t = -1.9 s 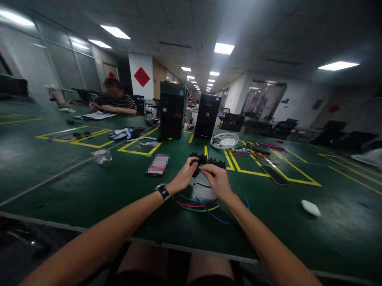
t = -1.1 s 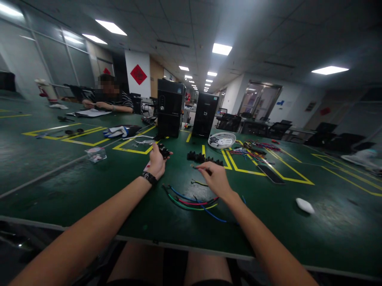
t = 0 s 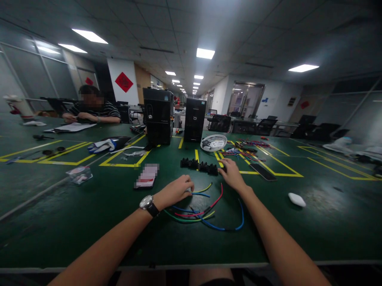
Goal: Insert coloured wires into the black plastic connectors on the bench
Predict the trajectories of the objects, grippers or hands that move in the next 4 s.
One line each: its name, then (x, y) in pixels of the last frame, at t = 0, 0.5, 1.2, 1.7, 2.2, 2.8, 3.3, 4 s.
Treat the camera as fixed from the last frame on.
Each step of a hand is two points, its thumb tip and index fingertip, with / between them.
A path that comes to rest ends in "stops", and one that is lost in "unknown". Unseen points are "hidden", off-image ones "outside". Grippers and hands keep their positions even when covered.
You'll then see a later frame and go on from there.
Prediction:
black plastic connector: (224, 168) (244, 174) stops
black plastic connector: (184, 163) (184, 163) (195, 164) (201, 166) (194, 166) (189, 167) (191, 169) (188, 168)
short yellow wire: (204, 190) (198, 188) hidden hidden (210, 165) (200, 172) (201, 174) (198, 176)
left hand: (193, 195)/(193, 192) (189, 176)/(189, 170) (197, 168)/(198, 162) (207, 171)/(202, 166) (203, 172)/(196, 164) (199, 176)/(191, 159) (196, 176)/(194, 162) (191, 171)/(187, 161)
right hand: (218, 171)/(217, 163) (203, 186)/(201, 187) (238, 167)/(234, 165) (238, 166)/(234, 163) (212, 168)/(208, 159) (202, 175)/(196, 168) (201, 177)/(195, 170) (199, 180)/(193, 174)

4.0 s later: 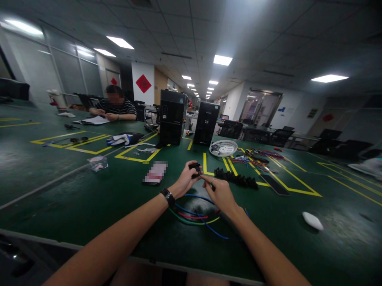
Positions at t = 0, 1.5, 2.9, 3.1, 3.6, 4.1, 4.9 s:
black plastic connector: (219, 173) (219, 173) (219, 173) (219, 173) (217, 173) (202, 167) (193, 166)
short yellow wire: (205, 179) (198, 178) (193, 191) (204, 214) stops
blue wire: (199, 197) (199, 197) (199, 197) (196, 195) (199, 200) (196, 207) (205, 178)
left hand: (198, 173)/(196, 163) (196, 164)/(192, 159) (197, 156)/(198, 157) (199, 154)/(200, 154) (217, 179)/(220, 171) (206, 176)/(205, 162) (193, 174)/(191, 158)
right hand: (206, 183)/(200, 176) (203, 183)/(199, 186) (197, 202)/(195, 201) (197, 201)/(196, 194) (203, 201)/(199, 198) (203, 210)/(197, 209) (209, 183)/(206, 183)

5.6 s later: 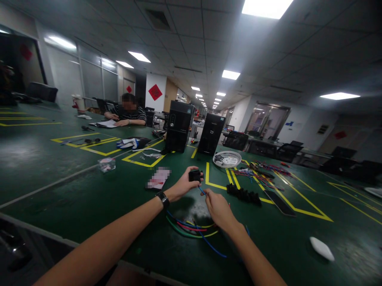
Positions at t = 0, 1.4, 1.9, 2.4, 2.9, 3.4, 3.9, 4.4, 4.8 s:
black plastic connector: (195, 176) (194, 172) (212, 182) stops
black plastic connector: (232, 189) (232, 189) (232, 188) (233, 186) (199, 181) (186, 178) (190, 181) (191, 178) (195, 179)
long blue wire: (224, 256) (224, 256) (224, 256) (224, 256) (224, 256) (224, 256) (224, 256) (222, 245) (221, 236)
left hand: (200, 184)/(198, 169) (187, 160)/(190, 160) (202, 182)/(202, 181) (196, 193)/(201, 195) (197, 168)/(202, 173) (183, 164)/(186, 167) (189, 167)/(194, 171) (189, 166)/(194, 169) (191, 168)/(199, 169)
right hand: (207, 195)/(202, 194) (204, 192)/(200, 185) (212, 186)/(211, 175) (225, 184)/(224, 174) (201, 190)/(199, 172) (199, 229)/(201, 228) (202, 225)/(199, 226) (190, 224)/(187, 215) (202, 200)/(201, 200)

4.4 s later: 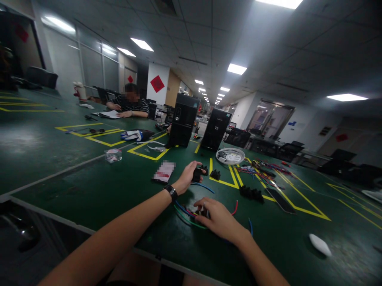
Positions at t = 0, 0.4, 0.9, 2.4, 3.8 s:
black plastic connector: (198, 173) (202, 174) (210, 182) (205, 179) (218, 173)
red wire: (206, 218) (211, 223) (236, 249) (244, 242) (254, 246)
long blue wire: (230, 237) (229, 230) (224, 223) (242, 225) (214, 195)
left hand: (197, 161)/(201, 164) (199, 163)/(206, 165) (209, 171)/(215, 172) (213, 178)/(215, 174) (241, 166)/(242, 164)
right hand: (197, 217)/(194, 209) (210, 195)/(208, 195) (212, 189)/(216, 193) (207, 189)/(206, 196) (231, 200)/(226, 201)

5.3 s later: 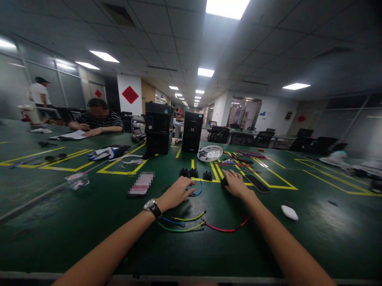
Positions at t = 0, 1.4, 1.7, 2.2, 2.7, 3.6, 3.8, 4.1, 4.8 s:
black plastic connector: (237, 184) (237, 184) (237, 184) (237, 184) hidden hidden hidden (236, 184) (163, 176)
black plastic connector: (225, 182) (182, 181) (179, 184) (178, 184) (161, 173) (216, 172) (217, 175) (218, 180) (218, 180)
red wire: (230, 230) (222, 203) (204, 201) (202, 201) (202, 177) (197, 201) stops
left hand: (194, 191)/(196, 187) (179, 175)/(182, 174) (175, 175)/(179, 175) (175, 175)/(179, 176) (151, 167)/(158, 168) (180, 177)/(181, 173) (179, 177)/(180, 172) (174, 174)/(178, 171) (156, 166)/(165, 167)
right hand: (228, 186)/(223, 172) (206, 194)/(204, 194) (187, 190)/(184, 185) (185, 196)/(179, 189) (196, 171)/(194, 170) (213, 178)/(213, 168) unknown

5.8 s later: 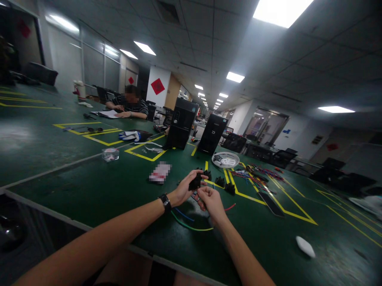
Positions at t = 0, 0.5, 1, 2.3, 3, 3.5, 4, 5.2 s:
black plastic connector: (195, 183) (199, 186) (198, 177) (244, 196) (250, 199) stops
black plastic connector: (199, 172) (199, 172) hidden (202, 172) (197, 168) (190, 172) stops
short yellow wire: (202, 200) (197, 201) (199, 192) (199, 198) stops
short blue wire: (184, 215) (184, 215) (184, 215) (184, 215) (180, 201) (203, 182) (201, 181) (198, 186)
left hand: (197, 173)/(202, 172) (200, 177)/(205, 180) (192, 165)/(196, 167) (205, 177)/(205, 173) (205, 174)/(202, 166) (196, 180)/(193, 162) (193, 175)/(190, 164) (190, 165)/(192, 158)
right hand: (197, 189)/(199, 193) (194, 192)/(196, 199) (206, 185)/(206, 195) (243, 189)/(245, 182) (187, 201)/(184, 201) (207, 187)/(203, 181) (207, 190)/(202, 182) (203, 189)/(200, 194)

